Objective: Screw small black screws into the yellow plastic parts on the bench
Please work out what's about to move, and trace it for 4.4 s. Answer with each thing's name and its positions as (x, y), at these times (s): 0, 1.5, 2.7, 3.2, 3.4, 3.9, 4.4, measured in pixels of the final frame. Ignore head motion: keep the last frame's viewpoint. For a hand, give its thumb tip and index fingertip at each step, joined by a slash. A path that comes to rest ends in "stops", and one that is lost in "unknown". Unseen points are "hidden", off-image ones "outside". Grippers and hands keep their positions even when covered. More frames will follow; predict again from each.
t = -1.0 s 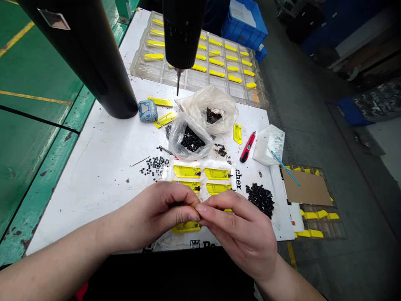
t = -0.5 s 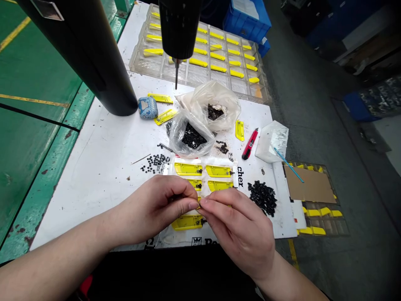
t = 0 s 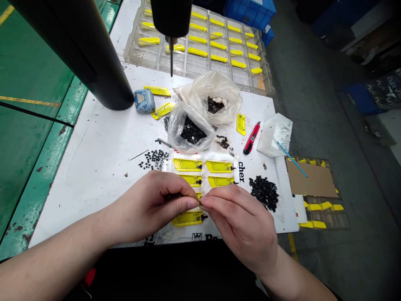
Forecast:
small black screw: hidden hidden hidden hidden (217, 140) (217, 150) (205, 204)
left hand: (198, 201)/(195, 209) (203, 218)/(196, 206) (201, 212)/(194, 208) (198, 208)/(191, 209) (199, 208)/(187, 211) (197, 209)/(190, 208) (201, 215)/(204, 206)
right hand: (209, 203)/(202, 202) (212, 198)/(206, 199) (208, 210)/(200, 205) (225, 143)/(223, 144) (221, 139)/(219, 141) (220, 151)/(217, 154) (207, 207)/(204, 204)

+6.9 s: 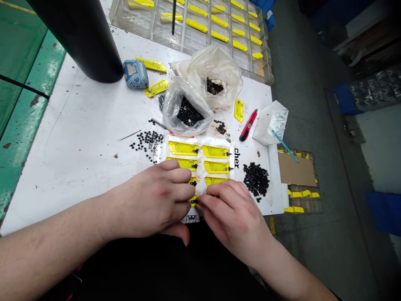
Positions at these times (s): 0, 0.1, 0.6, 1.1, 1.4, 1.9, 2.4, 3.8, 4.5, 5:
small black screw: hidden hidden hidden hidden hidden hidden hidden (243, 137) (223, 159) (223, 159)
left hand: (198, 244)/(181, 211) (198, 242)/(186, 210) (198, 235)/(191, 209) (197, 234)/(187, 209) (192, 212)/(185, 210) (201, 217)/(196, 208) (197, 211)/(191, 199) (233, 148)/(242, 139) (216, 151)/(209, 157) (211, 166)/(209, 167)
right hand: (204, 204)/(199, 201) (206, 203)/(201, 201) (206, 200)/(202, 202) (205, 205)/(196, 204) (205, 211)/(194, 203) (226, 142)/(223, 142) (223, 118)/(216, 121) (244, 137)/(245, 136) (231, 157)/(232, 163) (231, 156)/(234, 163)

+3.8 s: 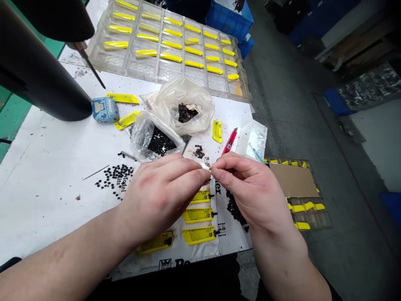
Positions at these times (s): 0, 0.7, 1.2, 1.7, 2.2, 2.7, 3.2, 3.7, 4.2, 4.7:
small black screw: (210, 170) (201, 187) (200, 187) (200, 188) (201, 186) hidden hidden hidden (209, 184) (209, 184)
left hand: (200, 183)/(208, 174) (190, 182)/(183, 188) (188, 196)/(184, 199) (188, 194)/(182, 198) (189, 192)/(181, 198) (186, 194)/(182, 197) (188, 194)/(183, 196) (188, 194)/(183, 196) (191, 190)/(182, 196) (191, 190)/(182, 196)
right hand: (210, 170)/(211, 168) (208, 185)/(210, 192) (208, 184)/(212, 192) (204, 187)/(206, 193) (209, 184)/(209, 190) (206, 186)/(204, 191) (208, 187)/(207, 192) (209, 188)/(210, 192) (215, 185)/(213, 188) (214, 187)/(214, 188)

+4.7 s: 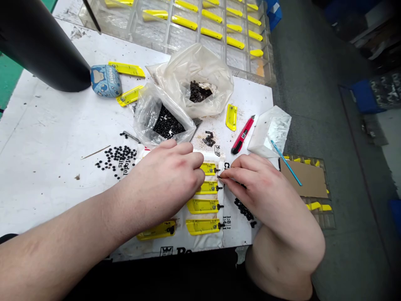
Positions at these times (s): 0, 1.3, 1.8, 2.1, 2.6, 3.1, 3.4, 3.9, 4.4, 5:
small black screw: (217, 176) hidden hidden hidden (222, 163) (211, 170) stops
left hand: (198, 180)/(188, 186) (245, 191)/(221, 185) (255, 198)/(212, 182) (231, 181)/(213, 182) (205, 166)/(201, 165) (207, 187)/(198, 182) stops
right hand: (222, 179)/(222, 180) (247, 186)/(235, 186) unknown

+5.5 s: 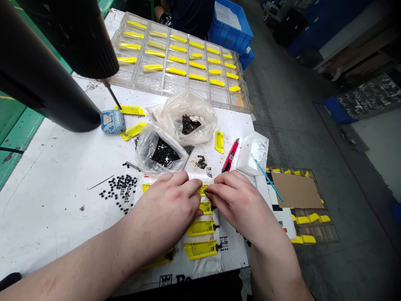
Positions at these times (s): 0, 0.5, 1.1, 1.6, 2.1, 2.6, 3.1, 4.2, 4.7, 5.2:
left hand: (201, 208)/(195, 203) (202, 206)/(199, 200) (202, 204)/(202, 198) (203, 204)/(203, 196) (204, 207)/(205, 195) (203, 206)/(196, 200) (201, 203)/(191, 205) (203, 200)/(191, 199) (201, 197)/(189, 196) (197, 186)/(189, 189)
right hand: (210, 192)/(207, 194) (216, 192)/(212, 190) (213, 191)/(213, 192) (213, 190)/(212, 193) (215, 196)/(207, 195) (212, 177)/(204, 170) (210, 166)/(206, 164) stops

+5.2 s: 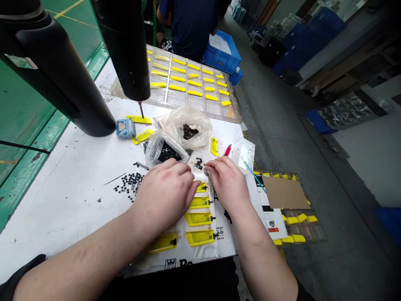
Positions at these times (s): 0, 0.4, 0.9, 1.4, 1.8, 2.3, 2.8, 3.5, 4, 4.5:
small black screw: (206, 167) (206, 178) (208, 178) (214, 188) (220, 193) (209, 203) (207, 202) (207, 203) (207, 203) (211, 202)
left hand: (198, 180)/(191, 184) (209, 172)/(206, 188) (202, 180)/(204, 181) (202, 196)/(215, 188) (210, 199)/(211, 185) (206, 213)/(194, 212) (207, 214)/(194, 212) (206, 214)/(193, 213) (206, 214)/(194, 213) (210, 215)/(200, 211)
right hand: (209, 166)/(206, 166) (213, 181)/(209, 178) (213, 182)/(208, 180) (216, 191)/(211, 191) (221, 195)/(220, 195) (215, 204)/(213, 204) (213, 203)/(211, 204) (214, 204)/(210, 203) (214, 204)/(210, 204) (219, 203)/(215, 200)

